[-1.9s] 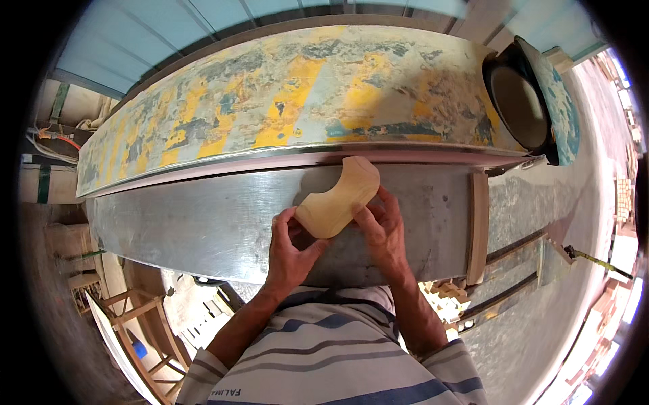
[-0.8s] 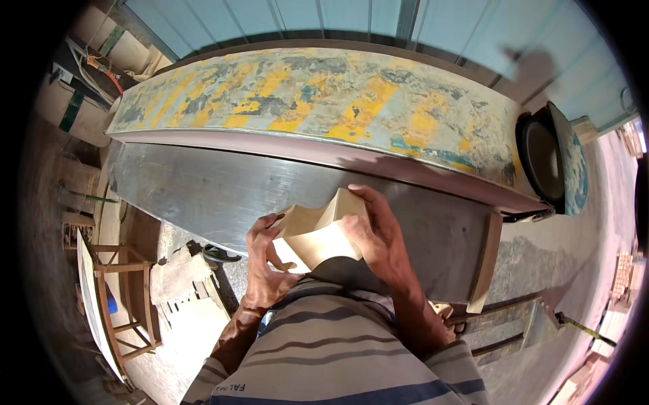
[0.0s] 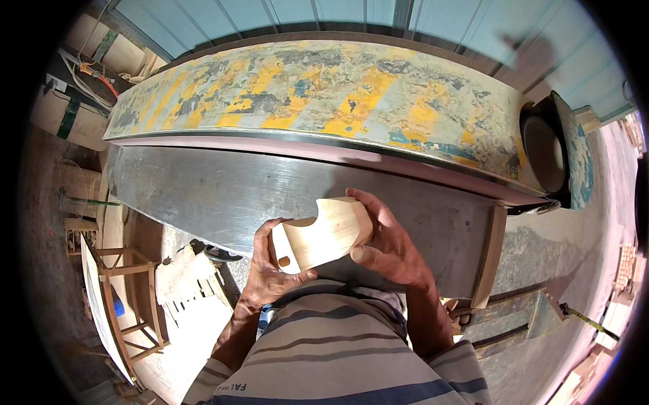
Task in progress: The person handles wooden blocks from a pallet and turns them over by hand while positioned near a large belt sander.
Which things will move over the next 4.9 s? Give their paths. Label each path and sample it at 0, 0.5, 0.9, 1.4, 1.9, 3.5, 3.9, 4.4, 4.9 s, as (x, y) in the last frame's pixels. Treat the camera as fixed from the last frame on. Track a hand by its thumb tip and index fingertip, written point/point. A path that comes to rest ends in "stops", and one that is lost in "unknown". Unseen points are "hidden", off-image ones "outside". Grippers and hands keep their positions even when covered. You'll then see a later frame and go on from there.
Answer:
curved notched wooden block: (322, 235) (334, 231) (342, 226) (356, 224) (359, 214) (373, 203) (364, 207) (359, 226) (369, 223)
left hand: (318, 278)/(282, 219) (324, 272)/(289, 215) (331, 261)/(296, 209) (342, 240)/(313, 205) (346, 243)/(319, 197) (353, 238)/(332, 207) (354, 250)/(328, 212) (349, 263)/(317, 212) (356, 245)/(328, 200)
right hand: (355, 252)/(355, 197) (361, 247)/(369, 199) (368, 242)/(377, 199) (382, 228)/(393, 209) (381, 229)/(394, 216) (394, 214)/(404, 203) (389, 216)/(398, 198) (389, 239)/(391, 216) (399, 238)/(408, 230)

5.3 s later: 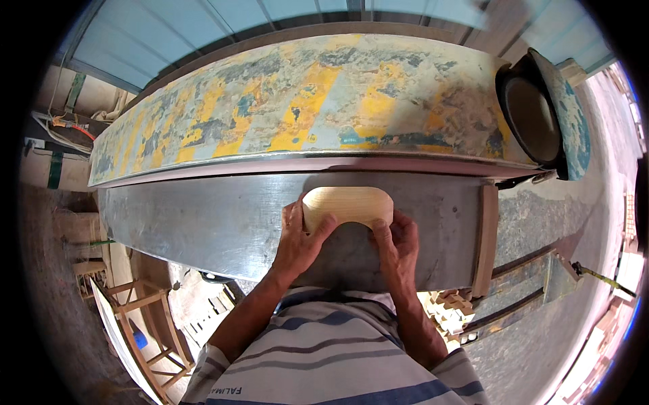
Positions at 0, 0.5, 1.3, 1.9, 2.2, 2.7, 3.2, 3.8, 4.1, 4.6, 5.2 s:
curved notched wooden block: (348, 206) (352, 194) (353, 184) (354, 184) (350, 184) (354, 185) (358, 190) (362, 197) (364, 201) (339, 208) (325, 234)
left hand: (335, 221)/(304, 194) (334, 225)/(309, 195) (331, 214)/(308, 189) (331, 214)/(308, 188) (326, 212)/(304, 187) (334, 218)/(307, 186) (340, 229)/(311, 189) (350, 243)/(326, 208) (356, 252)/(329, 214) (341, 260)/(312, 217) (295, 264)/(292, 243)
right hand: (379, 222)/(388, 217) (388, 221)/(394, 207) (383, 210)/(392, 199) (385, 209)/(391, 201) (380, 210)/(386, 202) (388, 210)/(391, 200) (394, 208)/(396, 197) (404, 202)/(401, 196) (405, 201)/(403, 194) (377, 196)/(373, 193) (342, 227)/(357, 201)

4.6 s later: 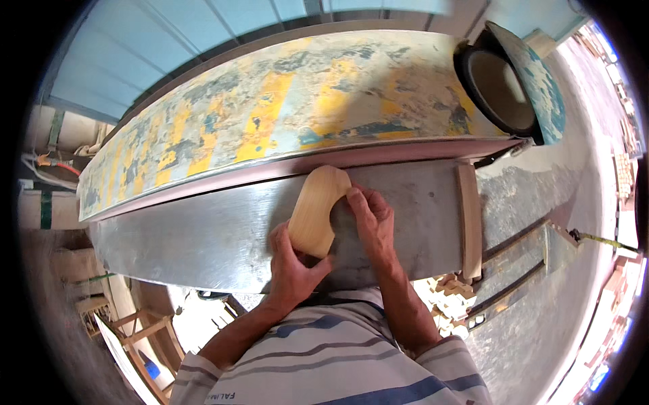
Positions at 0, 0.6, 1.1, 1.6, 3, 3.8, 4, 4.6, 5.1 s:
curved notched wooden block: (317, 209) (306, 236) (287, 245) (287, 242) (323, 204) (319, 187) (311, 187) (323, 186) (312, 187)
left hand: (327, 260)/(292, 221) (282, 270)/(275, 249) (255, 247)/(238, 222) (273, 252)/(235, 220) (316, 233)/(284, 201) (312, 214)/(280, 194) (306, 215)/(274, 194) (315, 214)/(282, 195) (306, 215)/(273, 197)
right hand: (353, 192)/(350, 190) (320, 226)/(334, 199) (326, 224)/(327, 200) (333, 221)/(330, 200) (349, 215)/(368, 197) (345, 209)/(361, 189) (334, 210)/(353, 191) (345, 209)/(364, 191) (333, 210)/(354, 191)

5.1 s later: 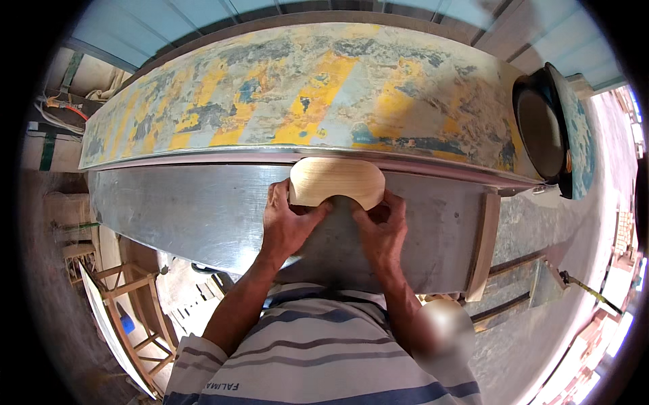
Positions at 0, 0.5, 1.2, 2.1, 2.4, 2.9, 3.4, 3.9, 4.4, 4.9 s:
curved notched wooden block: (337, 180) (282, 212) (300, 244) (312, 239) (311, 237) (315, 234) (317, 231) (327, 217) (339, 192) (348, 182)
left hand: (325, 208)/(293, 183) (284, 252)/(242, 201) (291, 274)/(248, 203) (281, 235)/(265, 201) (270, 228)/(268, 204) (261, 229)/(281, 210) (290, 254)/(274, 215) (313, 254)/(283, 209) (329, 206)/(312, 201) (340, 199)/(313, 190)
right hand: (353, 208)/(378, 192) (307, 237)/(328, 204) (319, 263)/(359, 209) (361, 226)/(359, 204) (364, 224)/(352, 206) (350, 253)/(354, 209) (369, 231)/(363, 203) (387, 220)/(367, 208) (383, 211)/(381, 198) (386, 211)/(387, 203)

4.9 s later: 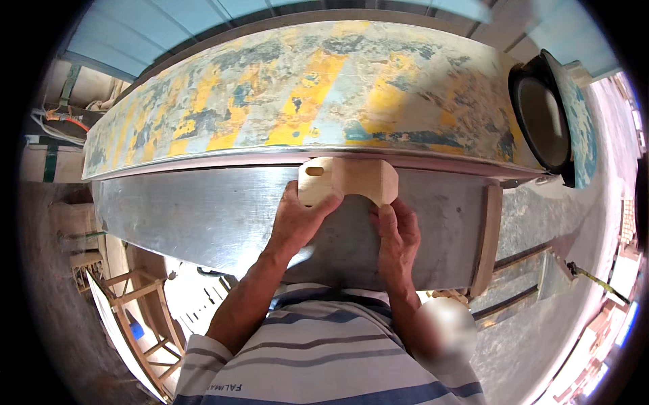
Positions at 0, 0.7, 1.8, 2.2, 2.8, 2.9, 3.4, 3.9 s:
curved notched wooden block: (348, 180) (356, 180) (328, 179) (274, 188) (297, 224) (303, 227) (303, 227) (332, 211)
left hand: (339, 198)/(313, 190) (346, 196)/(319, 184) (315, 195)/(293, 186) (264, 215)/(264, 198) (296, 251)/(253, 208) (301, 250)/(261, 209) (306, 249)/(266, 210) (324, 225)/(300, 203)
right hand: (386, 208)/(388, 200) (395, 209)/(394, 199) (366, 207)/(368, 201) (307, 219)/(323, 191) (342, 262)/(365, 215) (310, 272)/(327, 218) (299, 265)/(299, 225) (364, 234)/(377, 212)

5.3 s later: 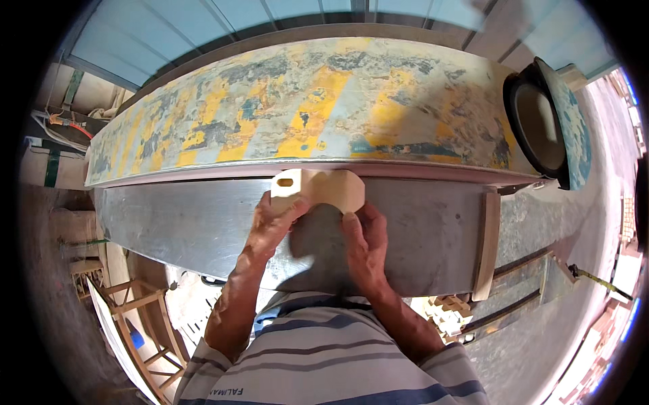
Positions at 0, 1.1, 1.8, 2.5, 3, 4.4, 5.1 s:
curved notched wooden block: (317, 189) (308, 188) (275, 228) (302, 230) (307, 226) (308, 186) (318, 186)
left hand: (307, 203)/(294, 194) (297, 201)/(287, 194) (277, 263)/(238, 217) (296, 251)/(265, 217) (298, 250)/(271, 210) (295, 197)/(291, 195) (305, 198)/(299, 196)
right hand: (355, 216)/(356, 201) (340, 214)/(346, 205) (317, 262)/(327, 216) (263, 300)/(267, 256) (338, 263)/(359, 241) (337, 213)/(343, 200) (348, 212)/(353, 200)

